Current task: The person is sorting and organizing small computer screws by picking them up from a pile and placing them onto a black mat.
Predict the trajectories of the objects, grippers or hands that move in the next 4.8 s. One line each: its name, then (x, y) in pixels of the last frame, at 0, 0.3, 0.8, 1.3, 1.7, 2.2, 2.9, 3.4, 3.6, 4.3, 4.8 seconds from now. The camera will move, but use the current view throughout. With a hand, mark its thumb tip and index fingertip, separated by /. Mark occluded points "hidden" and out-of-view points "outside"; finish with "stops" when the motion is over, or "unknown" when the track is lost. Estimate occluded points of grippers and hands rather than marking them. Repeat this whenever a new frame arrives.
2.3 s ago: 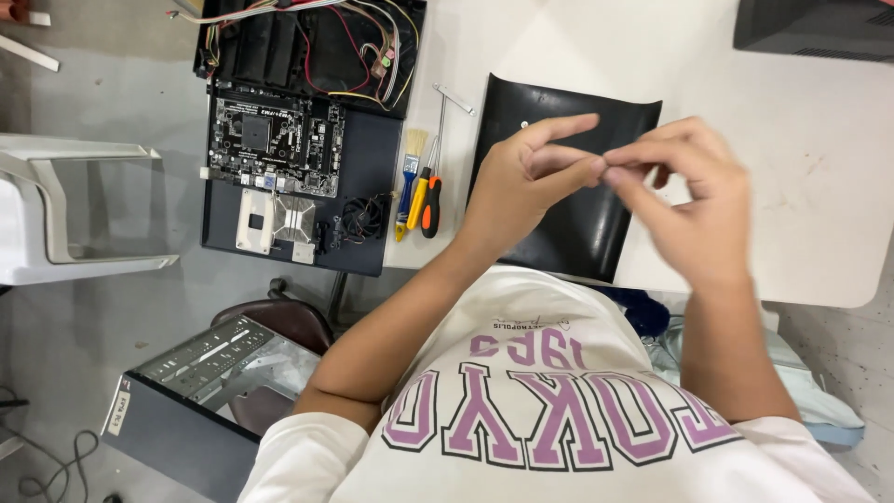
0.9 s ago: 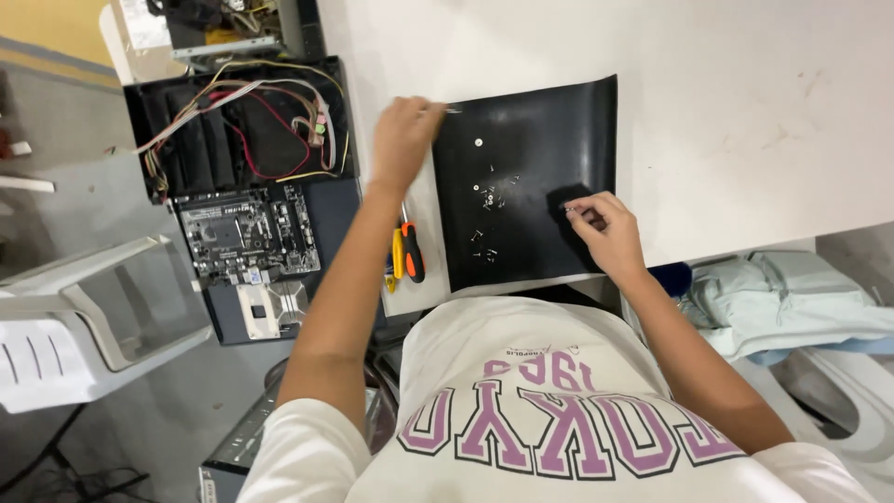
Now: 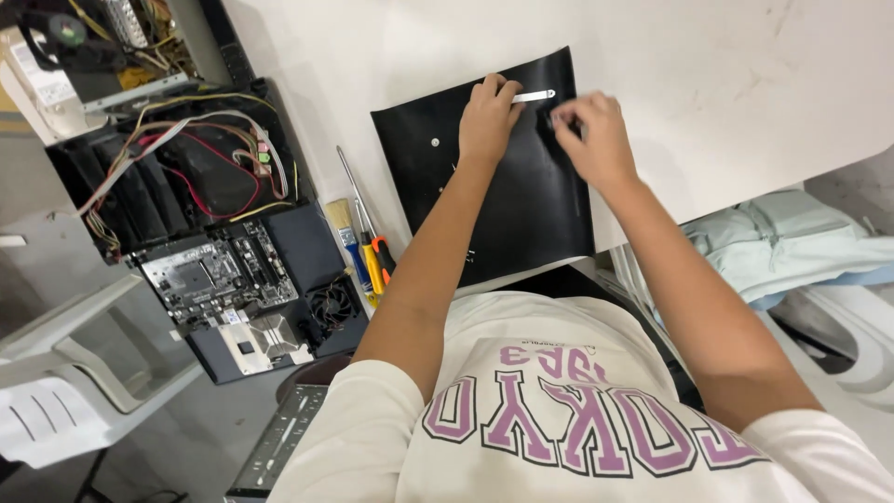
flat silver metal bracket: (532, 96) (512, 101) stops
round wide-headed silver screw: (434, 141) (434, 141) (434, 141) (424, 144) (423, 175) (483, 192) (496, 130) (506, 87) stops
left hand: (519, 105)/(515, 91) (452, 136)/(442, 119) (346, 231)/(344, 220) (353, 245)/(350, 233) (359, 262)/(360, 255) (425, 199)/(424, 191) (428, 219)/(426, 194) (425, 213)/(423, 194) (416, 225)/(414, 210) (389, 258)/(420, 254) (412, 239)/(435, 237)
right hand: (558, 120)/(554, 117) (525, 84)/(522, 82) (516, 79)/(505, 78) (421, 155)/(420, 145) (415, 184)/(412, 175) (485, 196)/(486, 194) (513, 92)/(514, 89) (466, 197)/(461, 194) (470, 210)/(465, 207) (467, 188)/(466, 177) (465, 189)/(468, 184)

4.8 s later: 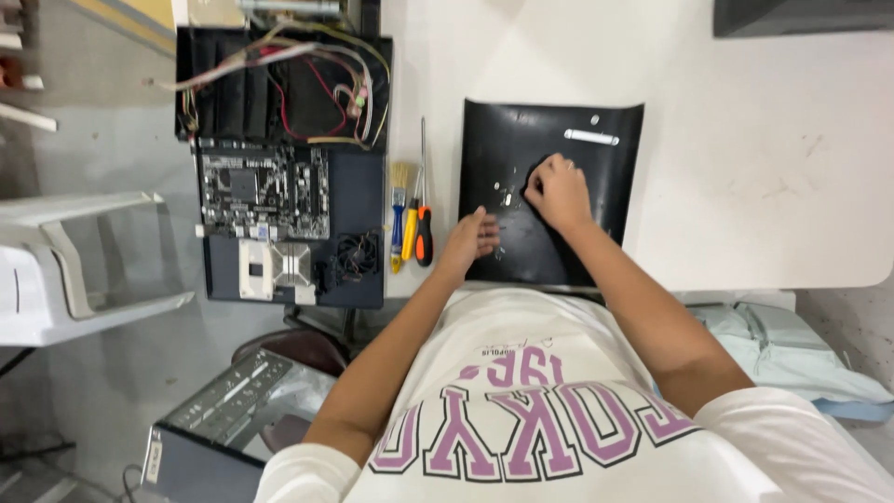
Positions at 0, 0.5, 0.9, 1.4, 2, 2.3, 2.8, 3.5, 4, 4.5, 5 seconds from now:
bunch of black screws: hidden hidden hidden (478, 241) (470, 231) (465, 241) (459, 241) (456, 257) hidden hidden hidden
left hand: (481, 207)/(494, 219) (471, 250)/(475, 242) (468, 222)/(491, 236) (455, 203)/(499, 216) (432, 195)/(485, 206) (441, 209)/(478, 215) (455, 236)/(471, 216) (460, 247)/(476, 231) (458, 236)/(465, 242) (454, 252)/(466, 250) (480, 231)/(496, 239)
right hand: (533, 188)/(538, 184) (510, 238)/(509, 233) (502, 233)/(509, 230) (499, 238)/(502, 230) (482, 240)/(496, 240) (494, 237)/(495, 234) (493, 242)/(494, 235) (499, 228)/(499, 225) (497, 246)/(495, 235) (489, 267)/(493, 257) (490, 251)/(500, 237)

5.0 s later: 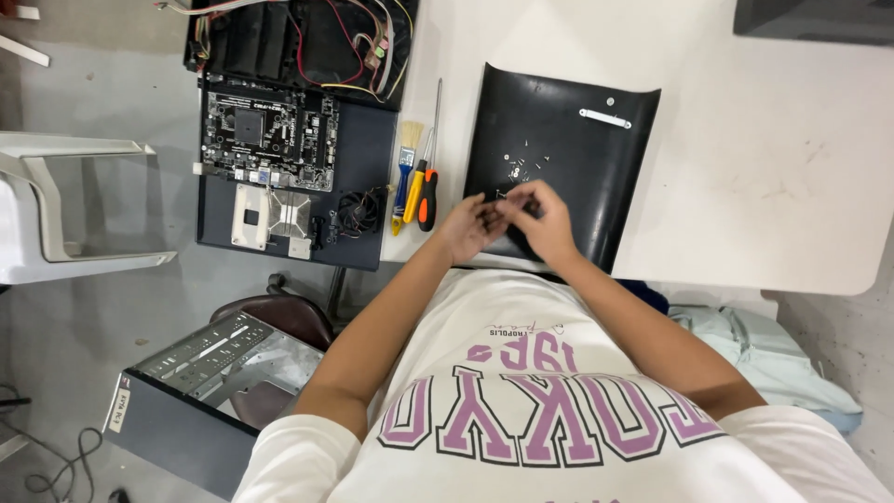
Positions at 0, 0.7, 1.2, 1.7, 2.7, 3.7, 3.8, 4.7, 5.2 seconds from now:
bunch of black screws: hidden hidden (529, 187) hidden hidden hidden hidden (518, 91) (518, 91)
left hand: (487, 193)/(503, 204) (462, 172)/(480, 172) (495, 130)/(572, 152) (587, 189)/(594, 158) (408, 156)/(414, 152) (466, 131)/(467, 129) (464, 138)/(466, 137) (461, 153)/(464, 148) (481, 182)/(494, 164)
right hand: (498, 208)/(510, 195) (564, 198)/(562, 204) (567, 200)/(565, 208) (567, 181)/(584, 160) (518, 105)/(516, 118) (511, 88)/(507, 89) (511, 89)/(506, 88) (522, 97)/(518, 51) (540, 151)/(534, 139)

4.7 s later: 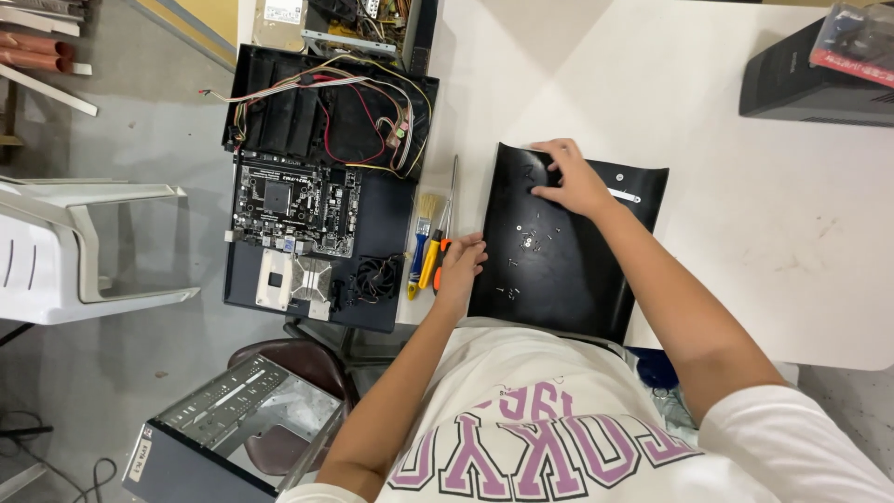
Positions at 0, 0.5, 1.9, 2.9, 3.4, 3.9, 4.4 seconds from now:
left hand: (479, 245)/(481, 237) (497, 264)/(510, 247) (543, 253)/(552, 256) (533, 224)/(539, 224) (509, 223)/(520, 232) (510, 237)/(521, 244) (508, 233)/(527, 243)
right hand: (537, 191)/(533, 151) (554, 236)/(548, 223) (536, 253)/(542, 246) (572, 244)/(573, 238) (547, 233)/(549, 234) (540, 236)/(540, 233) (532, 239)/(535, 237)

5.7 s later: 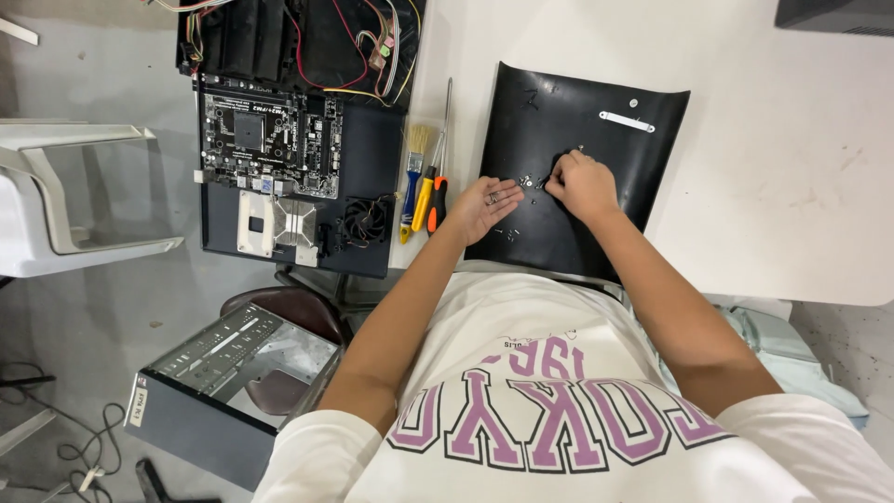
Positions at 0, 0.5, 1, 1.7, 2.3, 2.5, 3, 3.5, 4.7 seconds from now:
bunch of silver screws: (492, 198) (499, 205) (493, 218) hidden hidden hidden hidden hidden hidden
left hand: (499, 178)/(515, 181) (500, 186)/(506, 193) (499, 197)/(514, 198) (518, 226)/(521, 239) (498, 187)/(502, 199) (560, 197)/(543, 202) (546, 210)/(539, 201) (501, 210)/(500, 203) (487, 212)/(490, 204)
right hand: (555, 178)/(560, 178) (562, 188)/(561, 179) (549, 197)/(555, 197) (578, 144)/(583, 140) (530, 177)/(519, 180) (530, 179)/(516, 187) (536, 183)/(533, 199) (582, 128)/(590, 133) (576, 122)/(567, 121)

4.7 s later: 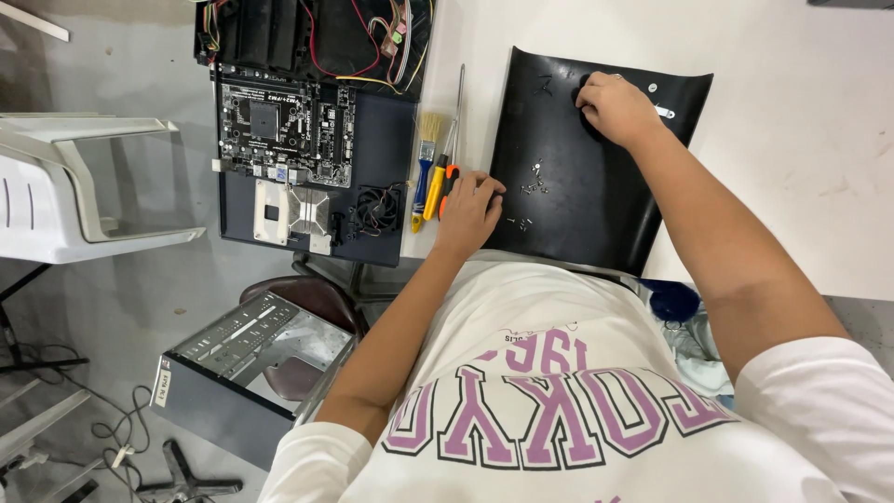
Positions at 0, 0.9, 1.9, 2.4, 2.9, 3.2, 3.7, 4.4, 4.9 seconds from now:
small silver hex screw: hidden hidden hidden hidden hidden (569, 214) (667, 231) (705, 259) (715, 285)
small silver hex screw: hidden hidden hidden hidden hidden hidden hidden (696, 253) (722, 310)
left hand: (497, 198)/(500, 190) (499, 196)/(502, 189) (513, 218)/(521, 210) (513, 222)/(520, 215) (514, 213)/(514, 209) (534, 181)/(543, 175) (544, 170)/(548, 172) (680, 244)/(741, 219) (695, 301)/(739, 273)
right hand: (591, 106)/(581, 106) (589, 111)/(584, 100) (564, 228)/(564, 227) (557, 223)/(559, 217) (572, 228)/(574, 222) (570, 220)/(574, 217) (664, 235)/(682, 220) (691, 258)/(748, 237) (697, 282)/(755, 288)

